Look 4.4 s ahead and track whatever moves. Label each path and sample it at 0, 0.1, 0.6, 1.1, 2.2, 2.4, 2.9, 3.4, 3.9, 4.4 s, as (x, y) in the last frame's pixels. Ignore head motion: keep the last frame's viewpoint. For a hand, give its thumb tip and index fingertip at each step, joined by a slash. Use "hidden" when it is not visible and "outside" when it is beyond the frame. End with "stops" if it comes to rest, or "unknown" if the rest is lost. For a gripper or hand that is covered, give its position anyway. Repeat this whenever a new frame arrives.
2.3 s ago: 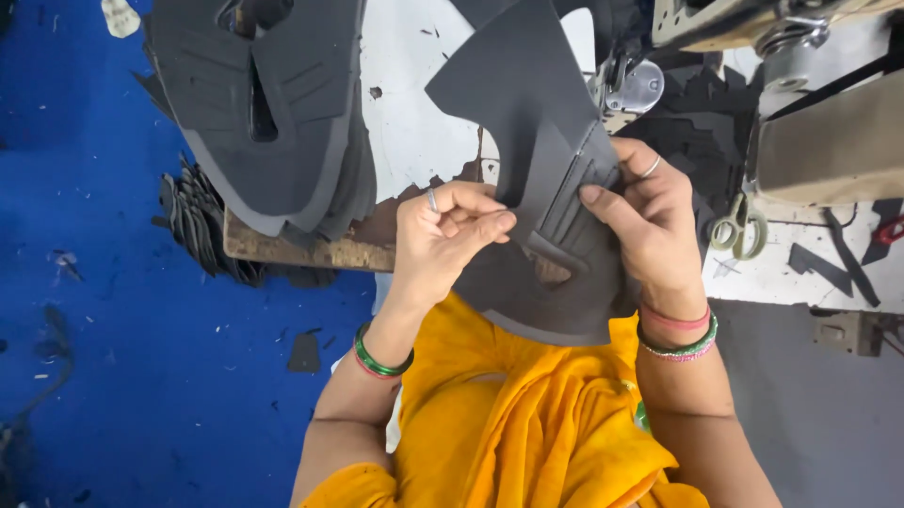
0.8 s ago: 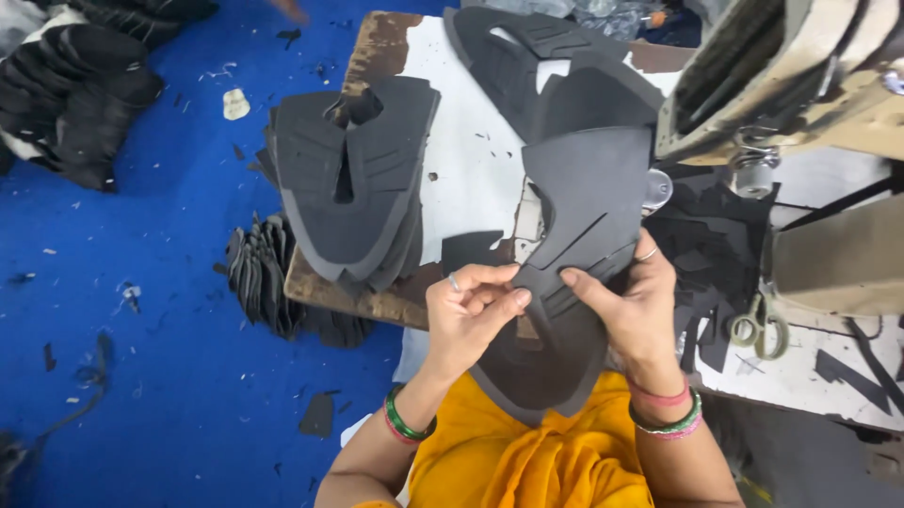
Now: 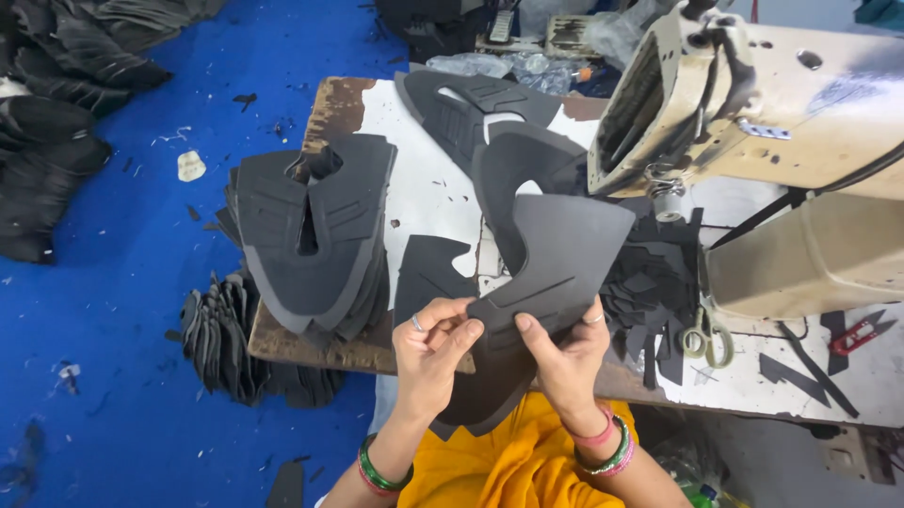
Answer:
dark grey shoe upper: (520, 308) (522, 308) (531, 314) (537, 325) (516, 374) (518, 378) (517, 378) (514, 379) (517, 382) (522, 385)
left hand: (477, 329)/(474, 306) (478, 330)/(475, 309) (490, 336)/(485, 322) (500, 344)/(499, 321) (527, 364)/(531, 348) (529, 365)/(532, 348) (526, 365)/(529, 349) (525, 360)/(530, 336) (520, 358)/(528, 341) (529, 375)/(536, 348)
right hand: (524, 318)/(553, 287) (524, 323)/(555, 293) (537, 330)/(569, 303) (547, 336)/(583, 312) (555, 360)/(549, 340) (556, 359)/(551, 343) (553, 360)/(547, 344) (551, 350)/(546, 334) (560, 352)/(558, 339) (560, 357)/(556, 342)

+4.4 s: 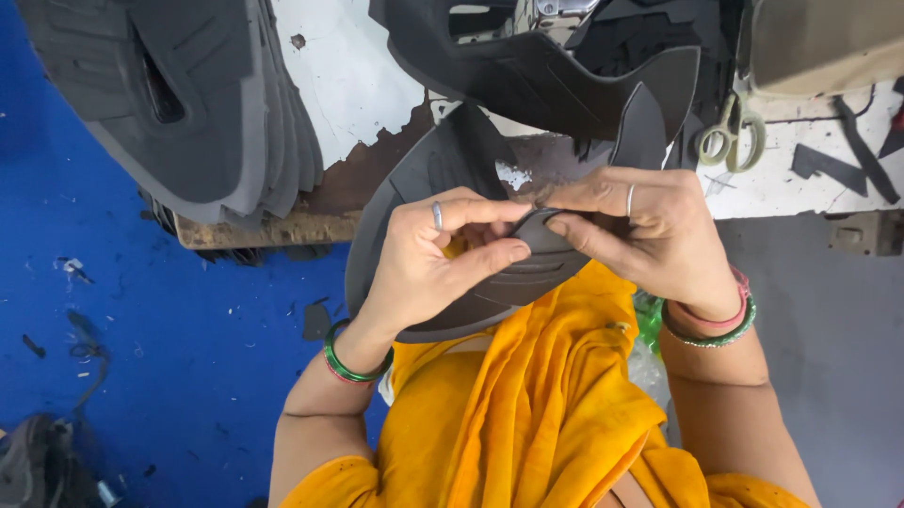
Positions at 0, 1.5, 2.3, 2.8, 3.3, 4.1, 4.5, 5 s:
dark grey shoe upper: (508, 268) (517, 236) (523, 119) (530, 118) (526, 112) (475, 72) outside outside
left hand: (517, 251)/(524, 214) (507, 208)/(516, 167) (510, 62)/(513, 37) (510, 61)/(512, 34) (509, 51)/(509, 26) outside (355, 41)/(338, 13) (471, 10)/(483, 14)
right hand: (560, 221)/(552, 202) (581, 212)/(564, 173) (583, 69)/(572, 29) (588, 56)/(580, 18) (581, 52)/(575, 21) (544, 77)/(580, 79) (562, 30)/(596, 2) (578, 25)/(611, 4)

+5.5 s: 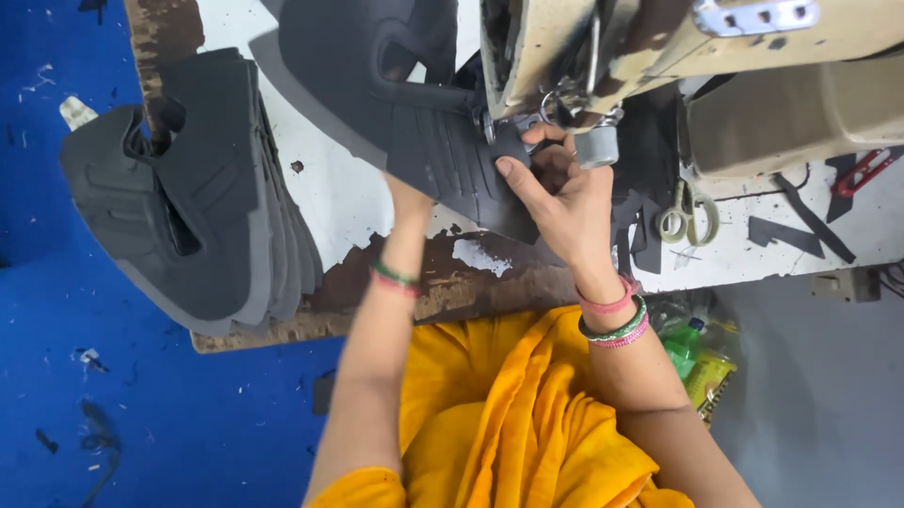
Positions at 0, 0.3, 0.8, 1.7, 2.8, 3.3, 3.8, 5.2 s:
dark grey shoe upper: (431, 120) (415, 128) (406, 137) (407, 132) (423, 109) (338, 121) (439, 209) (439, 209)
dark grey shoe upper: (414, 141) (414, 141) (414, 141) (414, 141) (414, 141) (414, 141) (414, 141) (229, 118)
scissors with pale green handles: (686, 205) (686, 205) (686, 205) (686, 205) (686, 205) (686, 205) (682, 200) (474, 277)
left hand: (399, 142)/(386, 134) (451, 186)/(413, 133) (437, 179)/(443, 137) (467, 173)/(439, 124) (452, 150)/(438, 73) (441, 170)/(369, 109) (349, 170)/(350, 147) (262, 174)/(244, 170)
right hand: (504, 164)/(529, 141) (521, 170)/(520, 148) (494, 210)/(478, 193) (515, 219)/(488, 196) (484, 204)/(478, 161) (555, 213)/(566, 182) (676, 216)/(700, 191) (564, 288)/(470, 294)

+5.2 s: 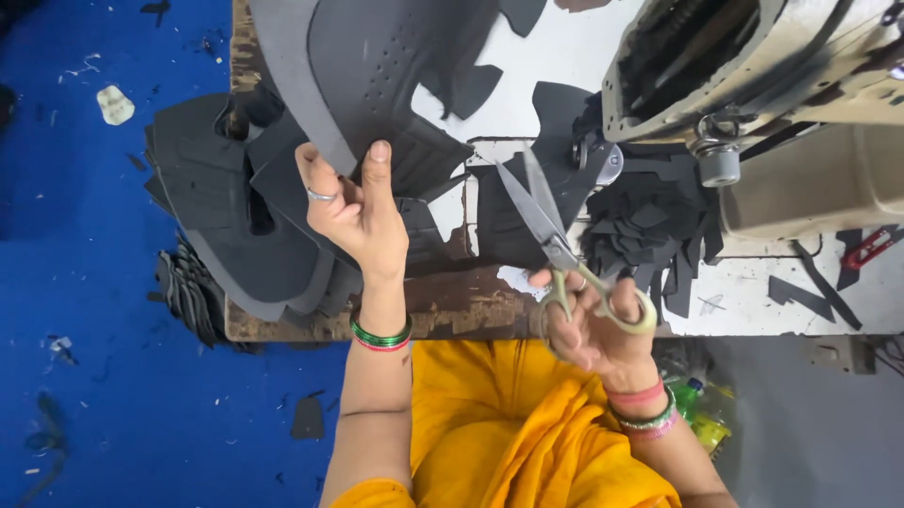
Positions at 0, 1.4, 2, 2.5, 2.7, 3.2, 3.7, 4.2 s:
dark grey shoe upper: (516, 205) (519, 228) (522, 225) (511, 217) (505, 217) (502, 238) stops
dark grey shoe upper: (388, 85) (400, 109) stops
scissors with pale green handles: (562, 257) (742, 214) stops
left hand: (379, 144)/(364, 139) (544, 190)/(541, 147) (538, 188)/(540, 146) (530, 173)/(533, 123) (521, 179)/(522, 125) (517, 189)/(505, 145) (514, 178)/(510, 149) (498, 179)/(494, 173)
right hand: (634, 281)/(538, 281) (874, 266)/(897, 241) (860, 386)/(881, 370) outside (838, 215)/(862, 190) (526, 256)/(536, 217) (527, 252)/(539, 210) (530, 233)/(541, 193)

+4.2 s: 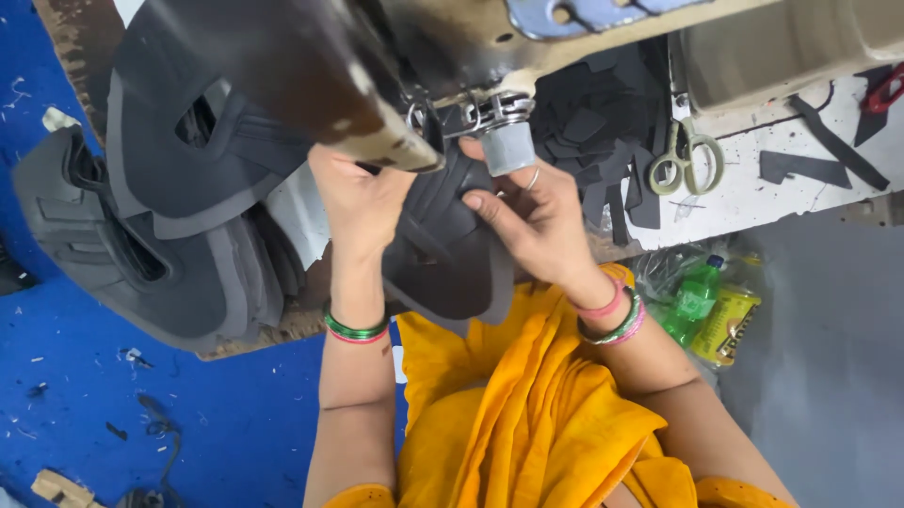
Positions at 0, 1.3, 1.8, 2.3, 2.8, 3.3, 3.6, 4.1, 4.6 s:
dark grey shoe upper: (445, 219) (478, 179) (495, 162) (544, 124) (556, 135) (527, 144) (533, 157) (457, 23) (392, 5)
dark grey shoe upper: (212, 134) (212, 134) (212, 134) (212, 134) (212, 134) (212, 134) (212, 134) (143, 110) (307, 182)
left hand: (417, 143)/(407, 139) (436, 141)/(414, 86) (416, 127)/(377, 102) (407, 131)/(368, 83) (414, 88)/(391, 47) (425, 87)/(378, 7) (464, 209)/(461, 186) (218, 179)/(196, 147) (416, 244)/(415, 215)
right hand: (468, 201)/(468, 150) (511, 183)/(476, 125) (495, 145)/(489, 102) (555, 158)/(544, 113) unknown

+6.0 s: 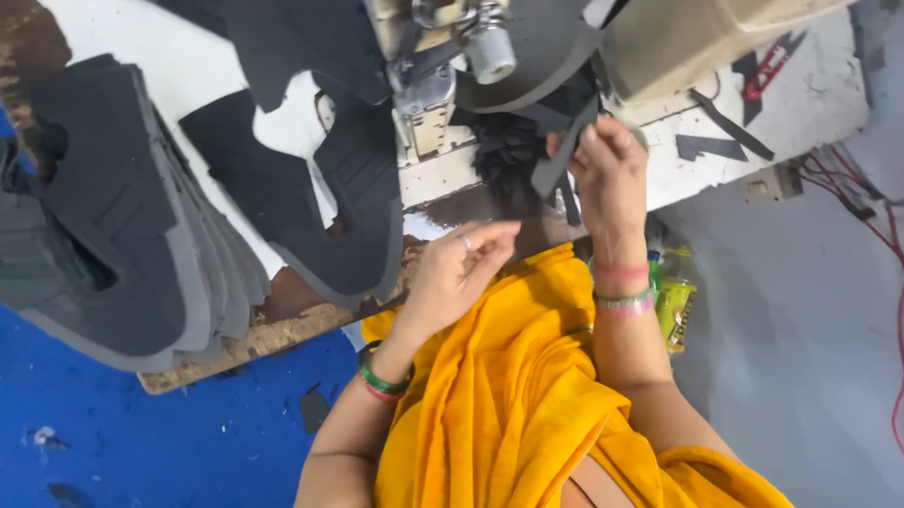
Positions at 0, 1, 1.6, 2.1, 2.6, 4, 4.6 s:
dark grey shoe upper: (311, 198) (251, 176) (181, 181) outside hidden hidden hidden
dark grey shoe upper: (78, 240) (78, 240) (78, 240) (78, 240) (116, 218) (391, 193) (385, 190)
small dark grey strip: (565, 144) (316, 239) (288, 250) (122, 271) (90, 290) (411, 199) (407, 189)
left hand: (513, 251)/(520, 230) (326, 254)/(323, 252) (308, 264)/(300, 266) (123, 261)/(104, 266) (128, 294)/(116, 300) (397, 248)/(387, 242) (401, 238)/(386, 242)
right hand: (591, 134)/(587, 126) (327, 211)/(315, 192) (288, 171)/(277, 147) outside (221, 139)/(221, 126) (448, 165)/(426, 130) (430, 190)/(409, 136)

